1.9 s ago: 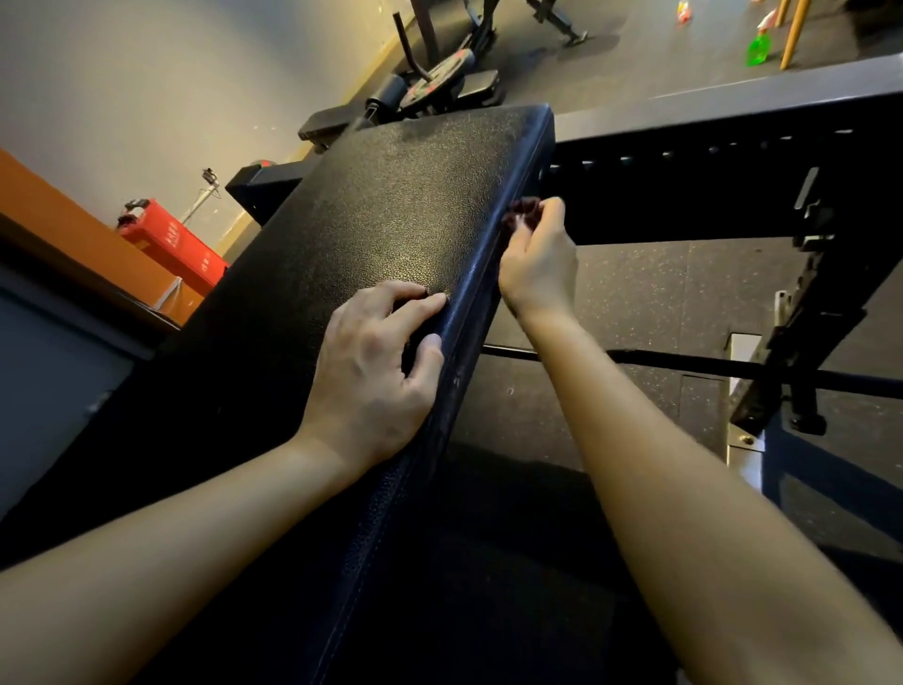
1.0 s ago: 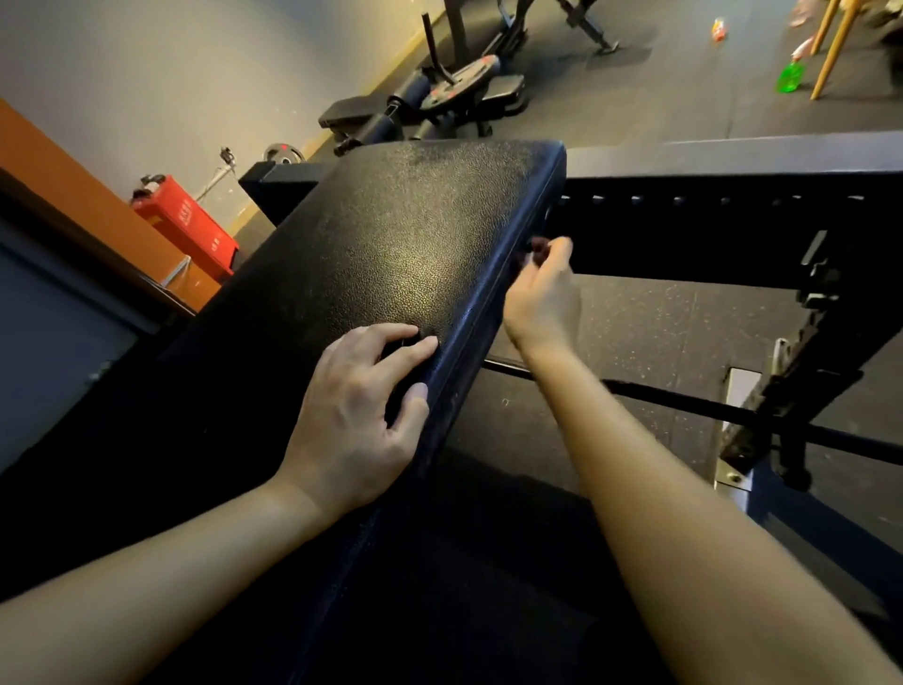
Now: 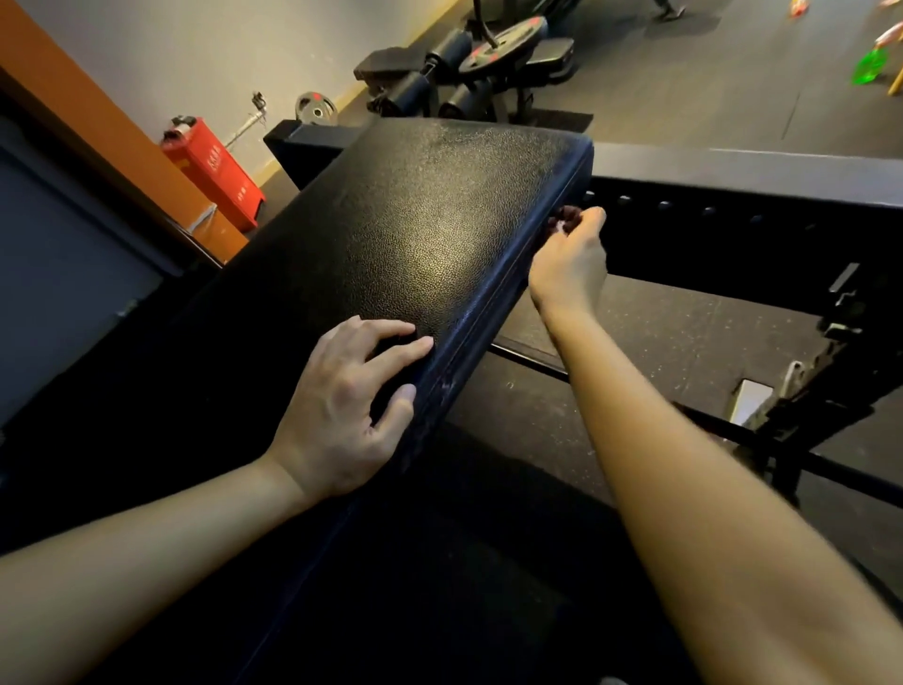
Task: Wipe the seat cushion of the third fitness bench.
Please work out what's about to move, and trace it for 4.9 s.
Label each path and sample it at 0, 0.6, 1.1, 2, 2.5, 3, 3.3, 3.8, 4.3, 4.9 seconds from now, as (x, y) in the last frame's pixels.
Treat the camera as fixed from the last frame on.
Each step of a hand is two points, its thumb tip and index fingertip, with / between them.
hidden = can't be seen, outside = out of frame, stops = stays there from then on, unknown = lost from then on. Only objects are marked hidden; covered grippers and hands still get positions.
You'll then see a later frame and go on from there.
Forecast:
dark maroon cleaning cloth: (566, 219) (502, 455) (491, 468) (599, 395) (576, 409) (569, 411) (600, 233) (501, 360) (362, 535) (359, 552)
left hand: (411, 385)/(427, 344) (428, 407)/(427, 366) (464, 507)/(454, 482) (574, 440)/(556, 425) (544, 378)/(554, 377) (527, 374)/(510, 338) (466, 338)/(454, 318) (375, 364)/(378, 344) (331, 394)/(345, 381) (319, 418)/(344, 404)
right hand: (568, 234)/(571, 229) (516, 439)/(504, 419) (545, 475)/(490, 433) (625, 392)/(601, 371) (630, 424)/(600, 320) (562, 397)/(554, 367) (604, 251)/(605, 235) (519, 340)/(493, 321) (384, 546)/(341, 509) (360, 541)/(362, 518)

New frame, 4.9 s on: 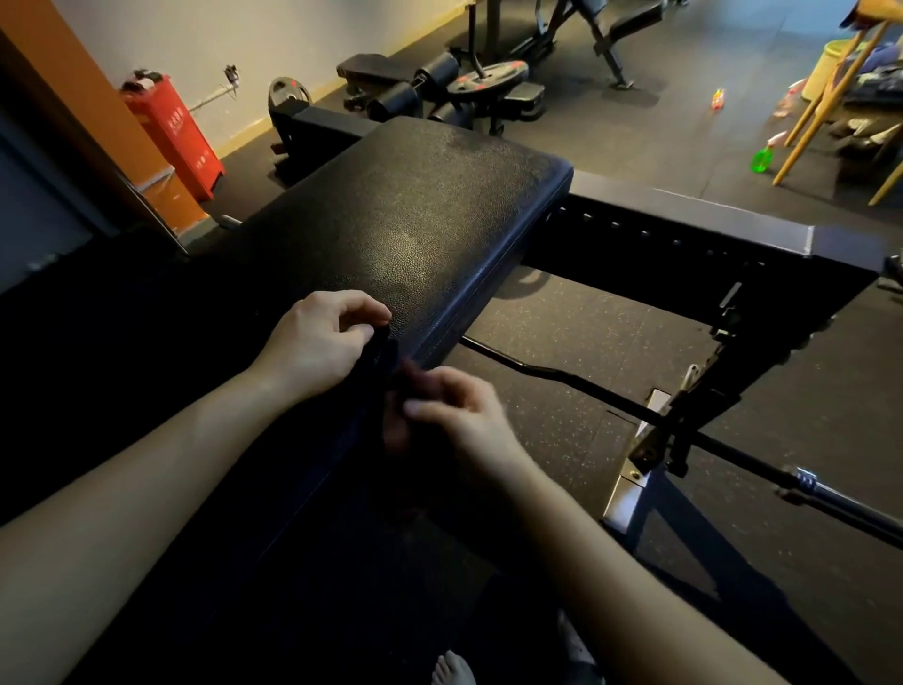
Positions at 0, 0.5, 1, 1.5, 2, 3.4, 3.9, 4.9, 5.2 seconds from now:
dark maroon cleaning cloth: (404, 417) (488, 363) (532, 253) (543, 239) (554, 221) (568, 208) (742, 238) outside outside
left hand: (369, 326)/(391, 317) (406, 302)/(416, 295) (516, 223)/(508, 209) (536, 220)/(518, 202) (533, 220)/(522, 198) (536, 216)/(520, 198) (744, 227)/(720, 212) outside outside
right hand: (407, 407)/(406, 394) (503, 327)/(502, 322) (539, 226)/(538, 230) (551, 212)/(551, 223) (558, 217)/(554, 215) (566, 204)/(568, 186) (762, 209)/(747, 187) outside outside

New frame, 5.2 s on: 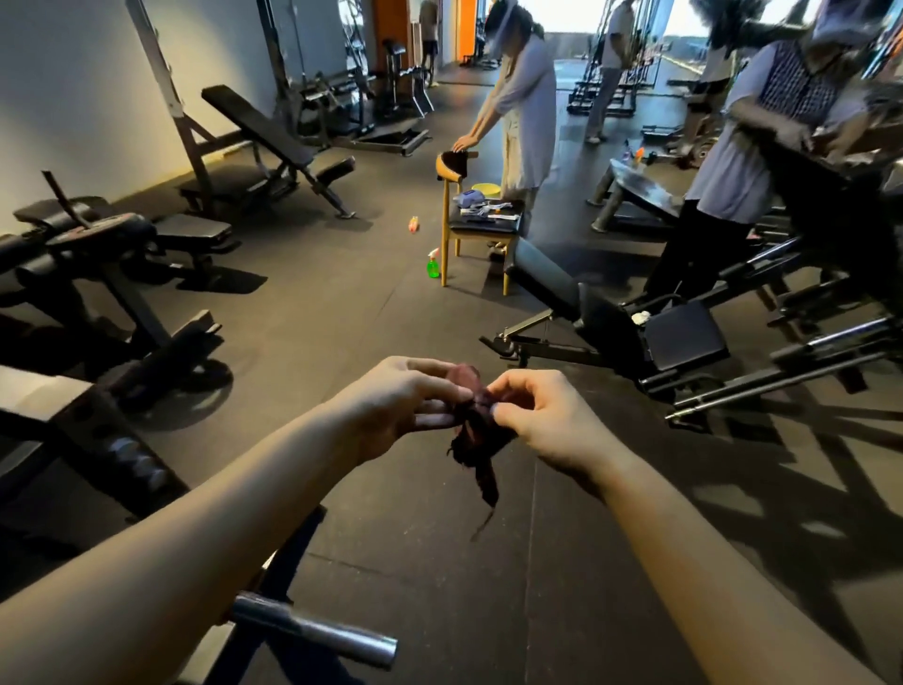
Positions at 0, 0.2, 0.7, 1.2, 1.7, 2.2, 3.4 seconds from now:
dark maroon cleaning cloth: (477, 431) (517, 392) (523, 255) (513, 177) (488, 162) (450, 130) (459, 129)
left hand: (465, 398)/(466, 375) (502, 353)/(501, 349) (488, 237)/(487, 246) (478, 154)/(477, 158) (467, 137)/(459, 141) (448, 132)/(447, 129) (445, 126)/(443, 128)
right hand: (494, 409)/(478, 405) (533, 358)/(521, 355) (542, 215)/(537, 224) (527, 146)/(523, 164) (482, 143)/(478, 141) (450, 122)/(452, 121) (476, 125)/(475, 122)

